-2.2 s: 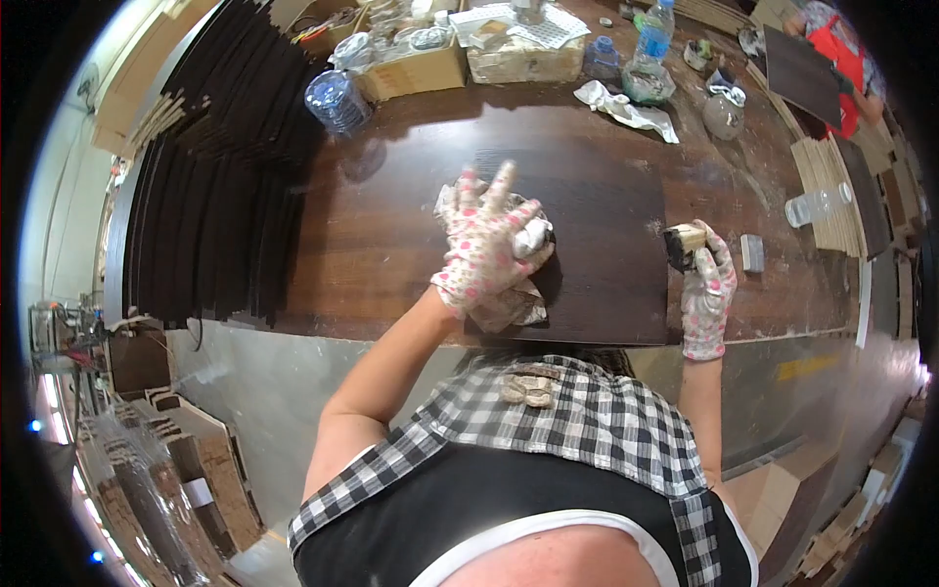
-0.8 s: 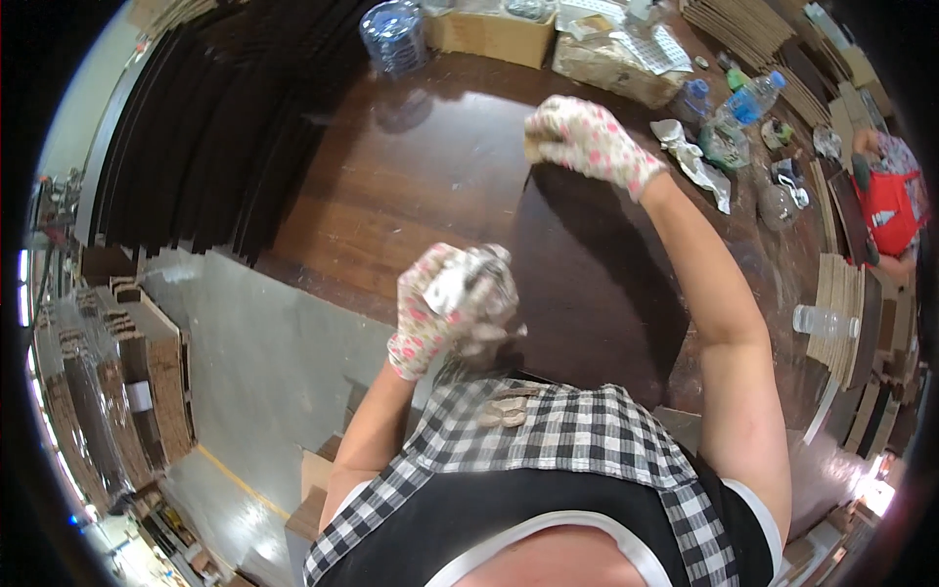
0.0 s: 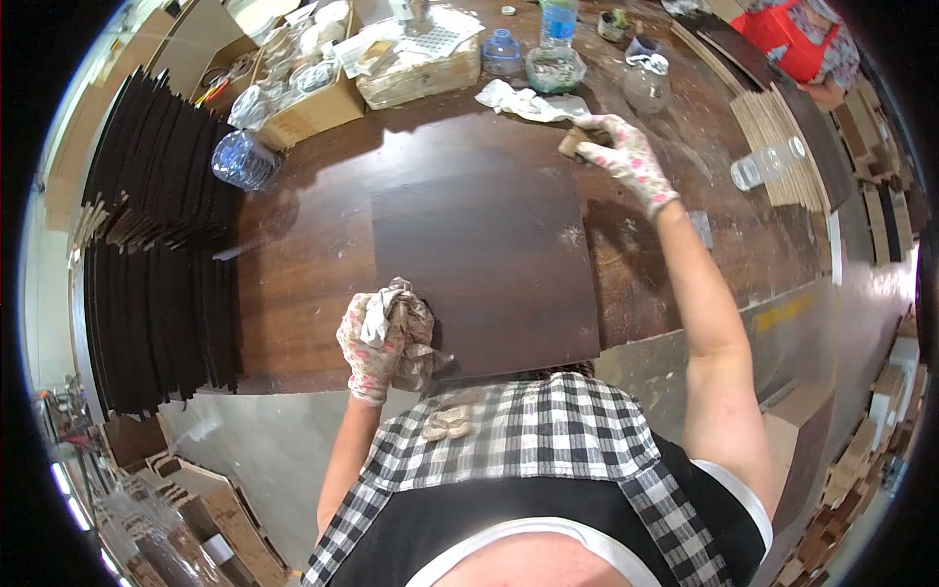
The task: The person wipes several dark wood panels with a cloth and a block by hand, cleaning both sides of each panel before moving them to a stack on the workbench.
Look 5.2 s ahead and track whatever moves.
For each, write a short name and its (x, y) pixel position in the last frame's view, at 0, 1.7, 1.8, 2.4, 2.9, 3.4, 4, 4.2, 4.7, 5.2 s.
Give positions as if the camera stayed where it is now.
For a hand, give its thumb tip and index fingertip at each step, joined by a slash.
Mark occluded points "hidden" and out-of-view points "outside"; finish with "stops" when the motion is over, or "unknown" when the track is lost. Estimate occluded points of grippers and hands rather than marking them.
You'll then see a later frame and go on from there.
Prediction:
stained white cloth: (402, 330) (387, 305) (415, 282) (504, 172) (578, 194) (370, 345) (423, 299) (373, 295) (226, 290) (284, 262)
small sanding block: (574, 144) (672, 330) (666, 330) (533, 383) (660, 336) (645, 307) (654, 268) (630, 297) (604, 243) (543, 353)
dark wood panel: (484, 267) (484, 267) (484, 267) (484, 267) (484, 267) (484, 267) (511, 263) (471, 252) (337, 305) (473, 279)
left hand: (403, 305)/(395, 295) (355, 267)/(353, 251) (401, 250)/(387, 227) (523, 223)/(525, 154) (571, 247)/(586, 178) (384, 344)/(390, 319) (427, 324)/(418, 273) (367, 279)/(366, 252) (248, 294)/(232, 262) (313, 260)/(310, 238)
right hand: (581, 150)/(581, 128) (663, 333)/(682, 316) (660, 336)/(685, 313) (545, 392)/(526, 358) (687, 349)/(661, 304) (663, 320)/(665, 282) (669, 272)/(669, 233) (683, 353)/(657, 152) (618, 247)/(620, 218) (563, 352)/(549, 318)

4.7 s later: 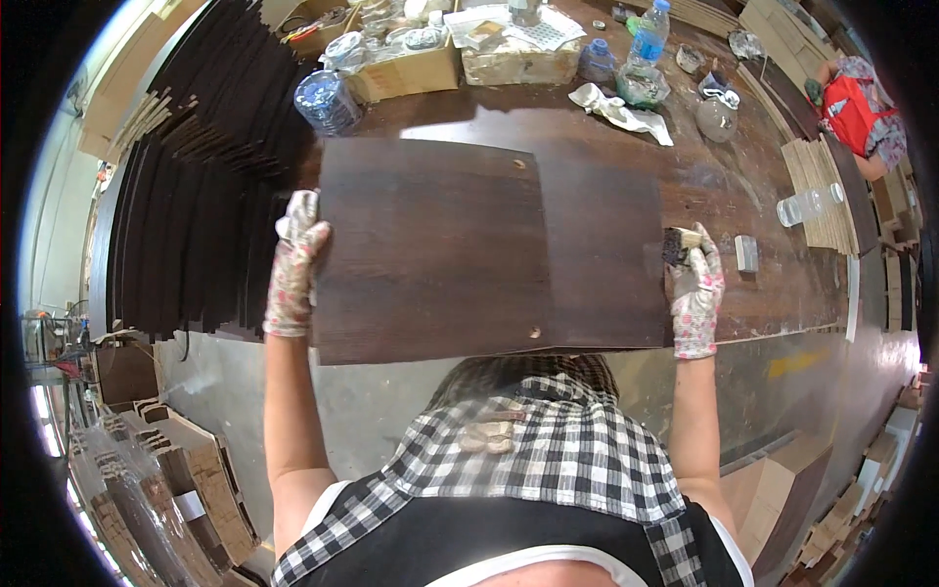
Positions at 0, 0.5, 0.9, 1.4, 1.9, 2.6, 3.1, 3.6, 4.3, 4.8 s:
stained white cloth: (298, 217) (374, 200) (588, 173) (534, 347) (370, 329) (398, 326) (458, 329) (464, 319) (460, 307) (443, 311)
small sanding block: (679, 245) (634, 327) (608, 339) (688, 337) (586, 262) (447, 181) (572, 151) (667, 172) (635, 341) (571, 334)
dark wood panel: (433, 249) (557, 259) stops
left hand: (324, 224)/(309, 191) (408, 204)/(405, 184) (579, 217)/(603, 159) (527, 363)/(560, 336) (359, 322)/(350, 310) (405, 327)/(396, 307) (474, 340)/(467, 297) (473, 323)/(482, 294) (451, 300)/(446, 275) (431, 301)/(424, 278)
right hand: (692, 250)/(695, 225) (655, 327)/(641, 296) (632, 342)/(605, 319) (715, 328)/(683, 308) (455, 364)/(443, 354) (450, 187)/(441, 171) (590, 151)/(577, 133) (676, 182)/(678, 161) (626, 345)/(652, 320) (569, 341)/(579, 316)

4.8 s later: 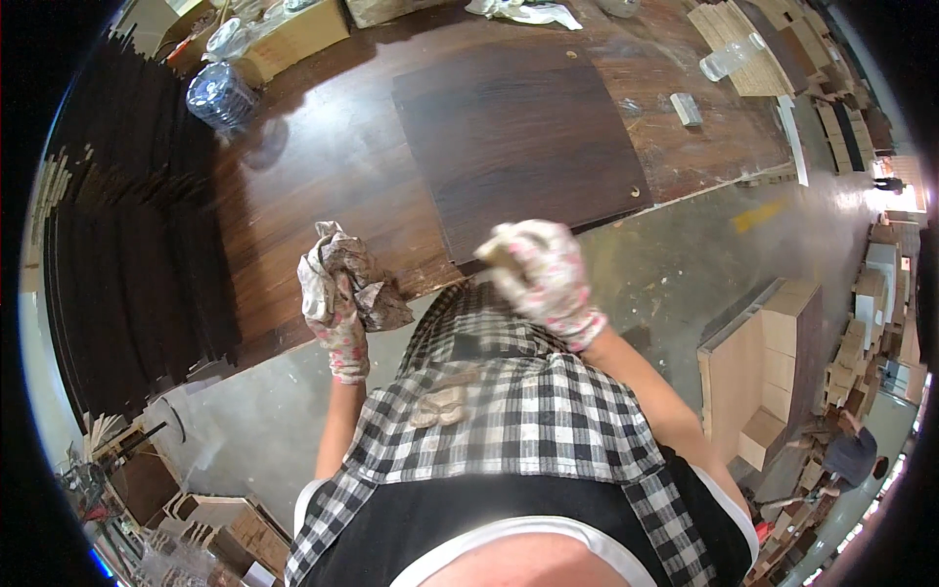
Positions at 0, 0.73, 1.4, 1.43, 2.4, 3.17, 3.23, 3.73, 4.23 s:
stained white cloth: (357, 282) (448, 224) (427, 161) (436, 141) (398, 214) (321, 288) (328, 310) (267, 359) (76, 466)
small sanding block: (496, 255) (616, 212) (578, 65) (594, 79) (567, 174) (553, 179) (554, 176) (596, 63) (512, 53)
dark wood panel: (516, 147) (516, 147) (516, 147) (516, 147) (480, 154) (465, 177) (466, 182) (296, 175) (44, 373)
left hand: (341, 275)/(325, 254) (459, 242)/(446, 190) (408, 144)/(398, 91) (421, 124)/(412, 76) (401, 223)/(393, 181) (376, 291)/(364, 256) (371, 299)/(365, 266) (257, 333)/(245, 314) (76, 439)/(67, 440)
right hand: (499, 264)/(496, 232) (624, 223)/(628, 185) (589, 67)/(587, 45) (605, 80)/(603, 58) (574, 189)/(581, 154) (560, 196)/(555, 150) (564, 188)/(557, 144) (629, 63)/(599, 33) (548, 47)/(519, 25)

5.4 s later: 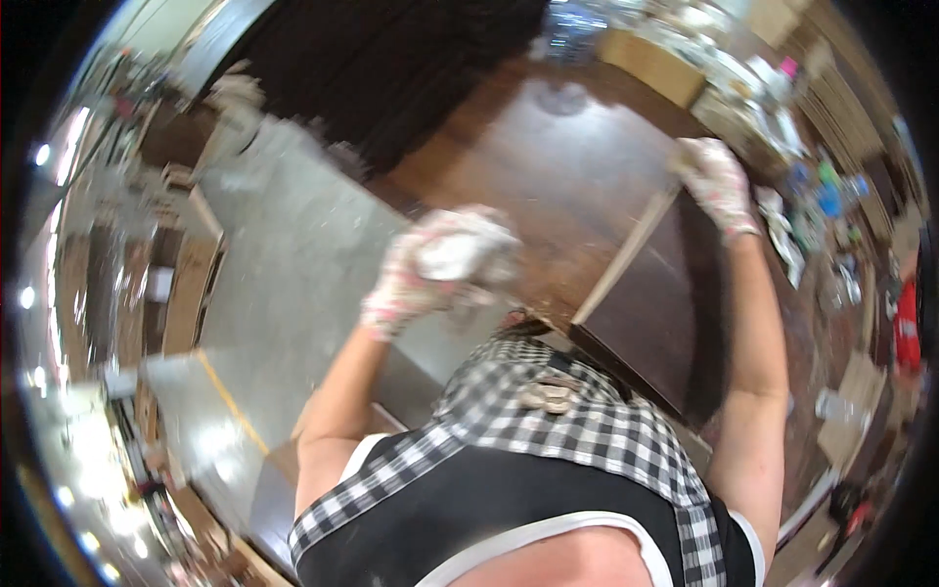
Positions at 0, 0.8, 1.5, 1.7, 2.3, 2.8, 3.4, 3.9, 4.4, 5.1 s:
stained white cloth: (469, 260) (600, 296) (608, 308) (599, 295) (558, 265) (669, 298) (730, 339) (643, 380) (675, 327) (627, 260)
small sanding block: (679, 158) (789, 290) (714, 436) (709, 419) (665, 361) (672, 389) (641, 383) (717, 437) (709, 360) (737, 374)
dark wood panel: (668, 316) (668, 316) (668, 316) (668, 316) (668, 316) (668, 316) (668, 316) (668, 316) (668, 316) (680, 298)
left hand: (477, 270)/(480, 229) (603, 303)/(614, 272) (617, 297)/(627, 271) (602, 280)/(609, 255) (551, 246)/(564, 233) (655, 301)/(694, 283) (718, 344)/(749, 343) (636, 379)/(675, 372) (662, 321)/(706, 309) (631, 253)/(650, 235)
right hand: (677, 167)/(680, 151) (792, 296)/(797, 283) (705, 443)/(729, 433) (700, 411)/(730, 412) (658, 369)/(683, 355) (672, 398)/(690, 380) (638, 393)/(651, 364) (720, 448)/(731, 425) (710, 370)/(731, 354) (735, 379)/(757, 372)

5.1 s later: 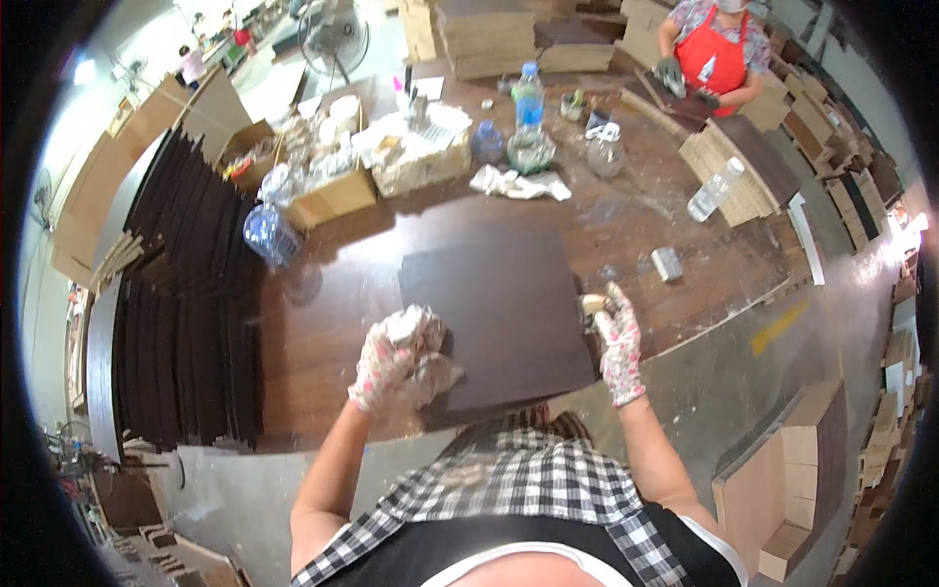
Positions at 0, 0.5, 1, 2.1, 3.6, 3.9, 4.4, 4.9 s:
stained white cloth: (421, 352) (442, 353) (269, 333) (528, 227) (412, 415) (443, 397) (436, 400) (440, 389)
small sanding block: (594, 308) (640, 256) (583, 271) (527, 366) (410, 315) (405, 259) (578, 206) (625, 355)
dark wood panel: (499, 320) (538, 307) (374, 348) (506, 322) stops
left hand: (418, 345)/(418, 319) (444, 335)/(443, 316) (289, 332)/(282, 303) (532, 257)/(535, 220) (440, 413)/(416, 381) (454, 412)/(444, 370) (449, 398)/(446, 377) (451, 391)/(456, 365)
right hand: (597, 314)/(609, 285) (656, 270)/(663, 221) (593, 273)/(601, 242) (549, 364)/(529, 351) (416, 315)/(402, 304) (409, 252)/(396, 242) (587, 206)/(578, 186) (630, 363)/(631, 334)

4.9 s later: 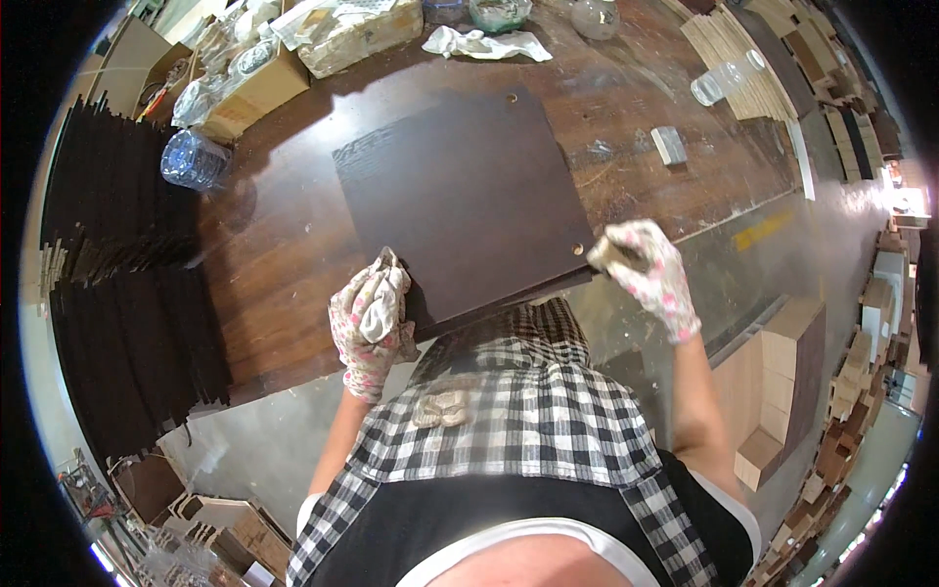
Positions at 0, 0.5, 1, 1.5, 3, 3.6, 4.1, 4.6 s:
stained white cloth: (384, 301) (383, 308) (381, 305) (377, 247) (302, 337) (354, 299) (329, 373) (170, 477)
small sanding block: (605, 254) (543, 262) (528, 245) (602, 204) (486, 216) (491, 203) (436, 190) (479, 103)
dark wood panel: (467, 205) (467, 205) (467, 205) (467, 205) (467, 205) (467, 205) (337, 265) (96, 463)
left hand: (399, 301)/(399, 270) (367, 300)/(360, 277) (360, 300)/(350, 278) (376, 247)/(356, 220) (286, 319)/(273, 301) (334, 281)/(337, 267) (328, 361)/(327, 354) (148, 487)/(132, 476)
right hand: (611, 264)/(613, 230) (533, 269)/(550, 235) (525, 251)/(535, 217) (607, 207)/(623, 179) (497, 220)/(496, 175) (487, 202)/(495, 159) (442, 188)/(432, 153) (526, 109)/(491, 69)

